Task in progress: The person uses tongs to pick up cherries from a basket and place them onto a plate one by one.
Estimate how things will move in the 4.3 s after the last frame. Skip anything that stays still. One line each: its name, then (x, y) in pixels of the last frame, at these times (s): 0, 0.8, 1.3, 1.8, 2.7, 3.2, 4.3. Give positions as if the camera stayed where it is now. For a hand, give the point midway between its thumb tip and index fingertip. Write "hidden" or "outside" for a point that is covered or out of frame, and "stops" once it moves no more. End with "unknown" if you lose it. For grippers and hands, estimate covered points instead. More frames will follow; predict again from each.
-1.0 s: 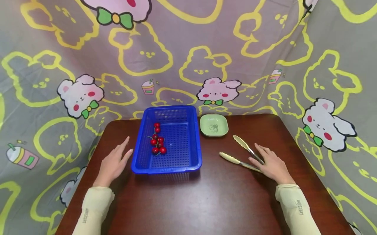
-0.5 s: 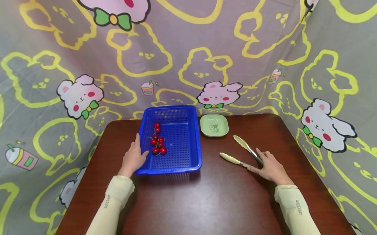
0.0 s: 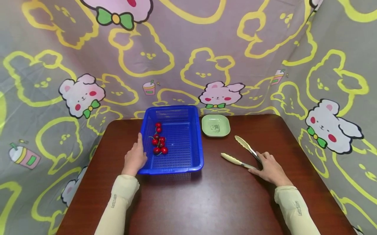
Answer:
metal tongs with cream tips: (248, 157) (247, 152) (235, 138) (214, 130) (180, 126) (173, 126) (170, 130)
right hand: (253, 161) (252, 156) (243, 145) (222, 135) (188, 131) (178, 131) (175, 134)

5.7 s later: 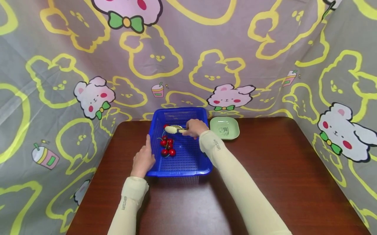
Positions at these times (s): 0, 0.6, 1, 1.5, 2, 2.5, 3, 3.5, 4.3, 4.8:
metal tongs with cream tips: (180, 131) (182, 127) (185, 125) (196, 124) (207, 121) (217, 120) (225, 120) (230, 122) (233, 126) (233, 128)
red cherry: (171, 130) (173, 126) (175, 123) (185, 121) (196, 119) (206, 116) (215, 116) (220, 118) (224, 122) (224, 123)
right hand: (184, 133) (185, 128) (190, 127) (202, 127) (213, 125) (223, 123) (231, 124) (236, 125) (239, 130) (238, 130)

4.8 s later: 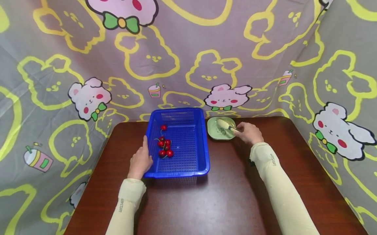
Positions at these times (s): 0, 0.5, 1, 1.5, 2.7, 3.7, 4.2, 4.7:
metal tongs with cream tips: (230, 128) (229, 128) (229, 128) (229, 127) (199, 127) (182, 143) (183, 149) (183, 152)
right hand: (236, 130) (235, 130) (234, 130) (235, 130) (205, 132) (189, 147) (187, 152) (186, 154)

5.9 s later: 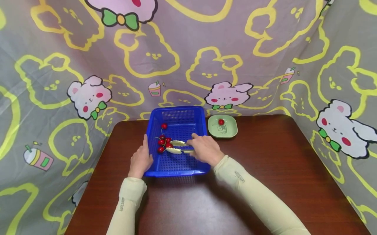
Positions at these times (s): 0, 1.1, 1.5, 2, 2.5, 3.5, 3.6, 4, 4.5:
metal tongs with cream tips: (184, 148) (189, 138) (193, 133) (202, 127) (213, 121) (229, 119) (231, 120) (235, 122) (237, 125)
red cherry: (170, 146) (173, 134) (177, 128) (186, 121) (198, 115) (217, 111) (219, 112) (224, 115) (228, 118)
right hand: (188, 150) (194, 142) (199, 137) (208, 132) (219, 127) (236, 125) (237, 125) (241, 129) (243, 130)

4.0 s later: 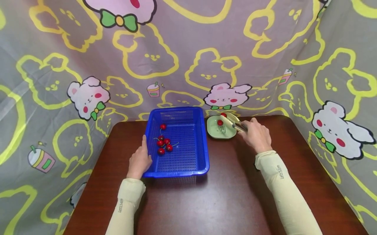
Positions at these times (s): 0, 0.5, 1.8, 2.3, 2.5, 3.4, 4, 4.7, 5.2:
metal tongs with cream tips: (234, 123) (235, 125) (235, 127) (235, 126) (234, 123) (195, 134) (182, 148) stops
red cherry: (223, 116) (227, 119) (228, 122) stops
right hand: (240, 129) (242, 131) (243, 134) (242, 132) (240, 129) (201, 139) (187, 151) stops

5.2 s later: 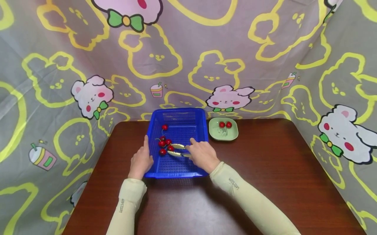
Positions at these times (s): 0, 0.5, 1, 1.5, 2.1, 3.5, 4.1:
metal tongs with cream tips: (183, 151) (183, 148) (185, 140) (190, 134) (201, 128) (223, 123) (225, 127)
red cherry: (171, 148) (169, 145) (170, 135) (176, 127) (187, 121) (212, 114) (214, 120)
right hand: (188, 154) (186, 151) (189, 144) (195, 139) (207, 134) (228, 128) (231, 132)

